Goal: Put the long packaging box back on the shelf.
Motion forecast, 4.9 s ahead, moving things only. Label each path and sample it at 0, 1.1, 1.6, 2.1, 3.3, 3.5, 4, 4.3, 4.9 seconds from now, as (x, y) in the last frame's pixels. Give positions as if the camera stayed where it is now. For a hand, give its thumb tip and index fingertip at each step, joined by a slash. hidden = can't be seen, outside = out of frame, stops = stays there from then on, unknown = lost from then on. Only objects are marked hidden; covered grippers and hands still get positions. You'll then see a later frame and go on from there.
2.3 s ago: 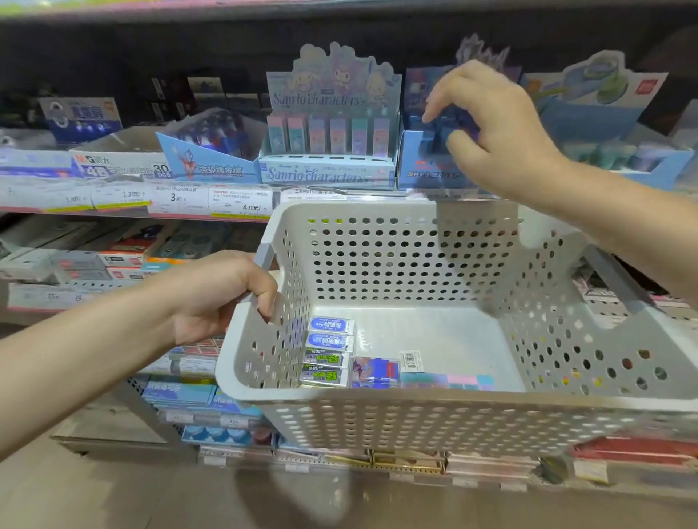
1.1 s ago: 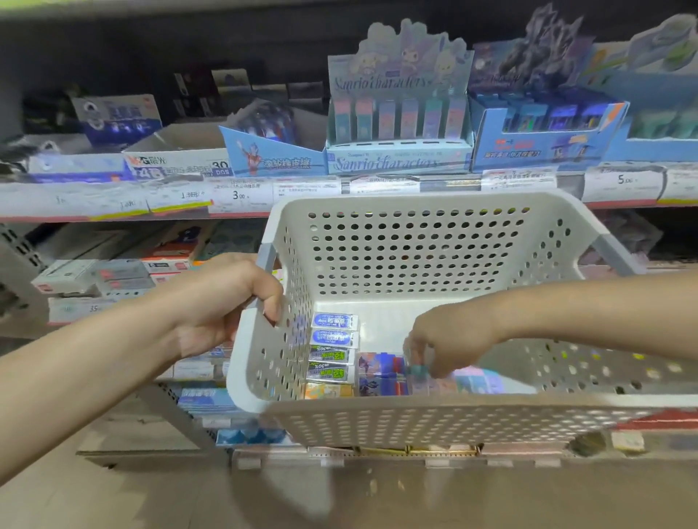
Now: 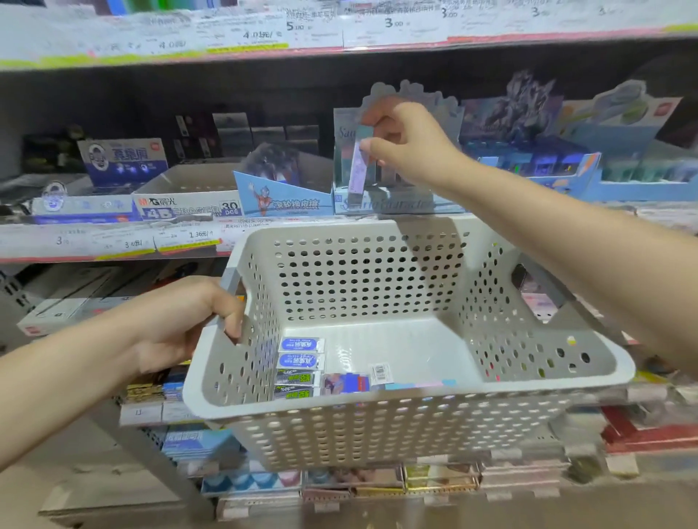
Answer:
long pastel eraser box: (359, 167) (347, 159) (347, 161) (349, 167) stops
long pastel eraser box: (393, 386) (393, 386) (393, 386) (393, 386) (397, 393) (399, 395) (381, 351) (384, 169) (366, 166)
left hand: (225, 347)/(269, 328) (226, 346)/(259, 323) (222, 349)/(260, 326) (222, 343)/(259, 330) (227, 363)/(264, 333) (232, 356)/(272, 324) (225, 355)/(264, 319) (225, 354)/(265, 324) (220, 358)/(257, 328)
right hand: (368, 143)/(365, 129) (353, 144)/(344, 134) (351, 140)/(345, 128) (393, 145)/(364, 143) (421, 382)/(427, 391) (410, 389)/(415, 392) (380, 336)/(381, 322) (384, 154)/(382, 144) (379, 146)/(371, 144)

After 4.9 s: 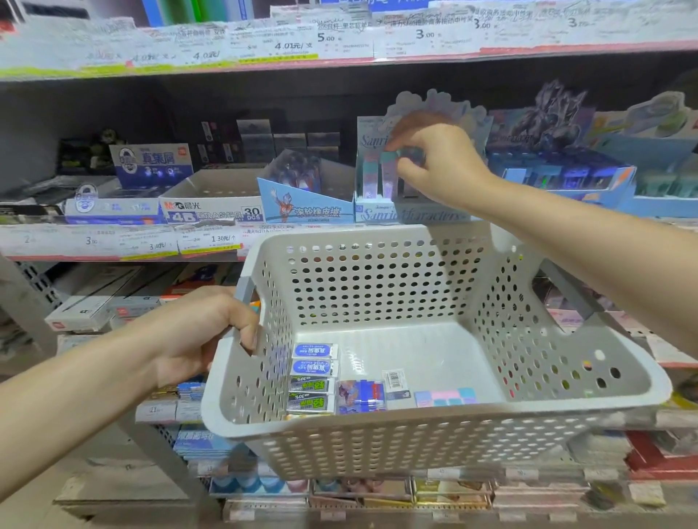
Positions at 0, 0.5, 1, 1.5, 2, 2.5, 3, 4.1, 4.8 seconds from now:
long pastel eraser box: (423, 399) (423, 399) (423, 399) (427, 404) (404, 357) (418, 165) (414, 175) stops
long pastel eraser box: (438, 398) (438, 398) (438, 398) (438, 398) (438, 398) (438, 398) (438, 398) (444, 407) (425, 329)
left hand: (240, 365)/(275, 334) (240, 352)/(278, 332) (247, 357)/(278, 334) (252, 354)/(284, 324) (249, 352)/(285, 329) (251, 353)/(283, 335) (251, 358)/(284, 331) (259, 356)/(292, 326) (254, 352)/(288, 334)
right hand: (403, 155)/(394, 153) (435, 168)/(396, 155) (413, 305)/(407, 321) (436, 394)/(431, 400) (409, 343)/(408, 331) (433, 148)/(419, 132) (456, 168)/(419, 149) (453, 396)/(446, 400) (415, 314)/(414, 306)

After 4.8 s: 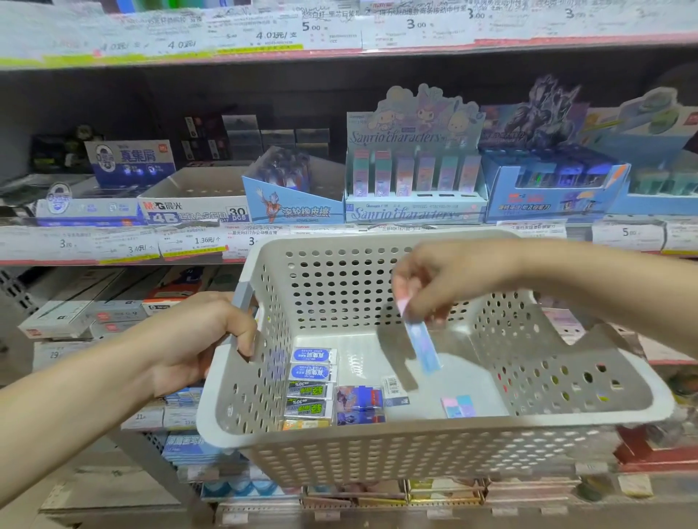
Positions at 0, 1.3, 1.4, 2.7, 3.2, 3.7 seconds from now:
long pastel eraser box: (419, 336) (427, 172) stops
long pastel eraser box: (452, 408) (452, 408) (452, 408) (458, 425) (453, 189) (452, 163)
left hand: (238, 363)/(276, 341) (242, 360)/(270, 339) (242, 360)/(271, 341) (251, 367)/(277, 334) (250, 357)/(272, 341) (254, 351)/(276, 330)
right hand: (408, 318)/(407, 310) (467, 169)/(429, 151) (472, 177)/(429, 158) (463, 424)/(450, 414) (466, 171)/(460, 162) (455, 137)/(445, 134)

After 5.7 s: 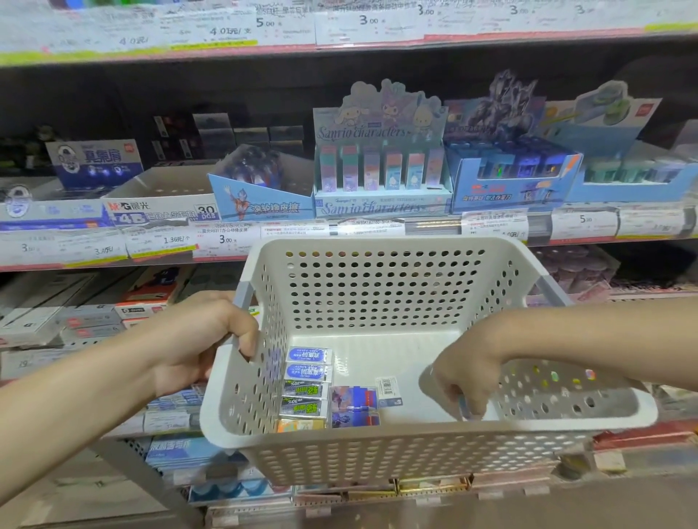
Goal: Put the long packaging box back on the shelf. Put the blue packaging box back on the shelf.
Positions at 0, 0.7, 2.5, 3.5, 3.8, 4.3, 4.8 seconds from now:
white perforated plastic basket: (408, 356) (401, 355) (413, 356) (335, 373) (291, 380) (276, 363) (279, 340)
long pastel eraser box: (465, 407) (449, 171) (436, 167) stops
small blue eraser box: (354, 397) (354, 397) (354, 397) (283, 422) (254, 418) (235, 213) (270, 174)
left hand: (244, 361)/(277, 332) (247, 352)/(259, 340) (249, 375)/(269, 347) (148, 397)/(185, 360) (96, 397)/(141, 365) (83, 376)/(148, 341) (84, 359)/(152, 331)
right hand: (477, 412)/(467, 411) (453, 163)/(452, 154) (420, 210)/(399, 216) (293, 431)/(314, 409) (266, 424)/(272, 406) (264, 187)/(261, 194) (282, 177)/(277, 174)

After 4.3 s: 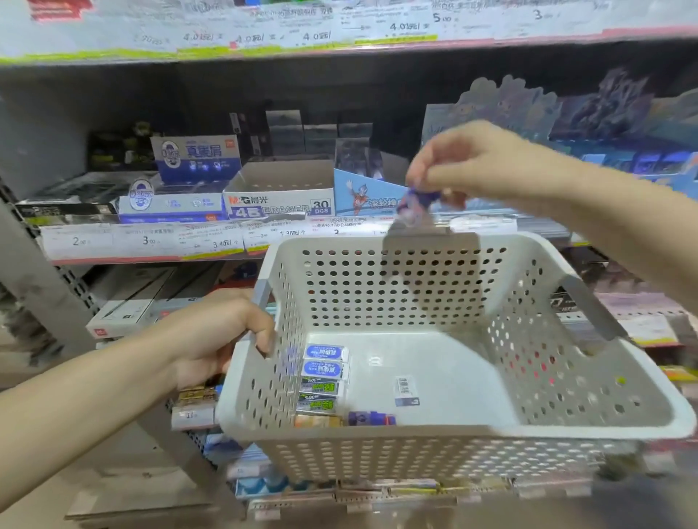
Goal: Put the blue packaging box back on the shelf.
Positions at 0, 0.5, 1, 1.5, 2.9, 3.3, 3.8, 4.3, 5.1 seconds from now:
white perforated plastic basket: (431, 356) (425, 333) (427, 332) (432, 334) (451, 339) (447, 336) (445, 337) stops
small blue eraser box: (416, 206) (399, 169) (395, 172) (395, 172) (402, 174) stops
small blue eraser box: (371, 419) (371, 419) (371, 419) (371, 419) (382, 407) (380, 264) (396, 140) (393, 160) (396, 163)
left hand: (259, 364)/(289, 332) (262, 348)/(283, 323) (268, 348)/(284, 326) (272, 343)/(300, 320) (291, 345)/(313, 319) (289, 347)/(310, 319) (283, 351)/(307, 330) (283, 356)/(303, 323) (281, 350)/(295, 331)
right hand: (415, 181)/(410, 188) (401, 173)/(388, 169) (394, 184)/(383, 165) (406, 174)/(388, 157) (392, 412)/(404, 403) (386, 275)/(376, 259) (386, 125)/(391, 136) (387, 161)/(392, 172) (385, 163)/(380, 162)

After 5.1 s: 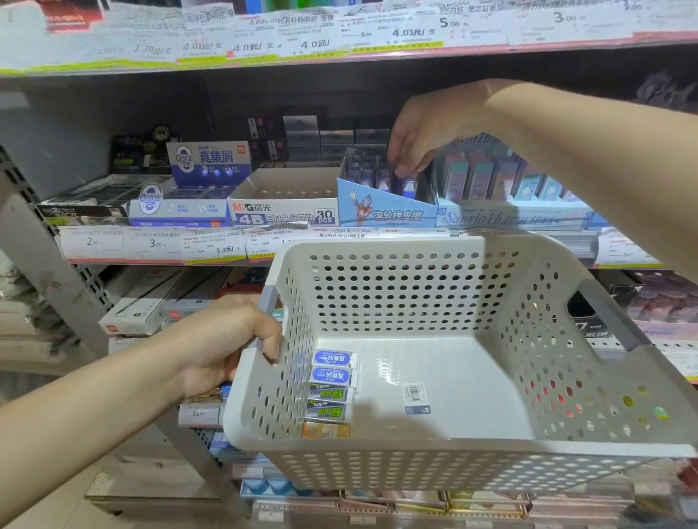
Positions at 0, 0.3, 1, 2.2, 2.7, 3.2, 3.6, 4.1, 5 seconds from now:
small blue eraser box: hidden hidden hidden hidden hidden (380, 435) (397, 332) (442, 165) (424, 183)
left hand: (266, 366)/(289, 343) (269, 364)/(301, 334) (267, 369)/(300, 341) (255, 369)/(289, 334) (253, 374)/(286, 342) (256, 376)/(283, 342) (258, 375)/(288, 344) (261, 374)/(292, 341) (258, 376)/(288, 349)
right hand: (393, 172)/(388, 171) (395, 175)/(394, 171) (404, 173)/(399, 172) (355, 332)/(387, 339) unknown

